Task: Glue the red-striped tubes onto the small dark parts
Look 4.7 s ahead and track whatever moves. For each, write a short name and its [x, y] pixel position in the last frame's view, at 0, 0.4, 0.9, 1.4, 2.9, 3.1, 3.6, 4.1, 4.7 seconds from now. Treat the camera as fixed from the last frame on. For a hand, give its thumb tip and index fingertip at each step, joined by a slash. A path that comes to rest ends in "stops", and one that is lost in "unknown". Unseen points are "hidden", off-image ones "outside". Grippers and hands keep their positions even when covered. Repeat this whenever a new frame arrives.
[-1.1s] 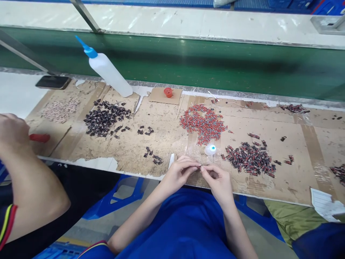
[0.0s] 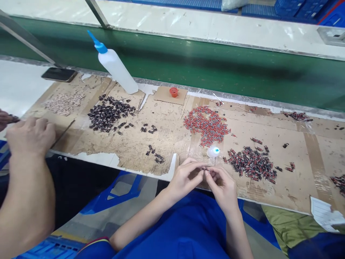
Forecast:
small glue bottle with blue tip: [213, 152] [213, 152] [218, 160] [233, 168] [216, 167] [216, 167] [226, 161] [216, 157] [216, 157]
dark part with red-striped tube attached: [205, 169] [236, 141] stops
small dark part: hidden hidden hidden hidden [195, 164] [196, 164] [196, 164] [196, 164] [202, 170]
red-striped tube: hidden hidden hidden hidden hidden hidden hidden [202, 145] [201, 167]
left hand: [204, 172]/[209, 165] [164, 159]/[171, 159] [163, 157]/[162, 162] [180, 160]/[184, 162] [193, 164]/[194, 162] [193, 165]/[194, 162] [193, 162]/[195, 159] [201, 144]/[205, 146] [200, 169]/[202, 167]
right hand: [206, 172]/[205, 173] [225, 162]/[237, 152] [209, 161]/[217, 158] [235, 169]/[227, 162] [214, 164]/[214, 169] [214, 163]/[213, 168] [221, 165]/[231, 166] [211, 165]/[236, 160] [206, 172]/[203, 169]

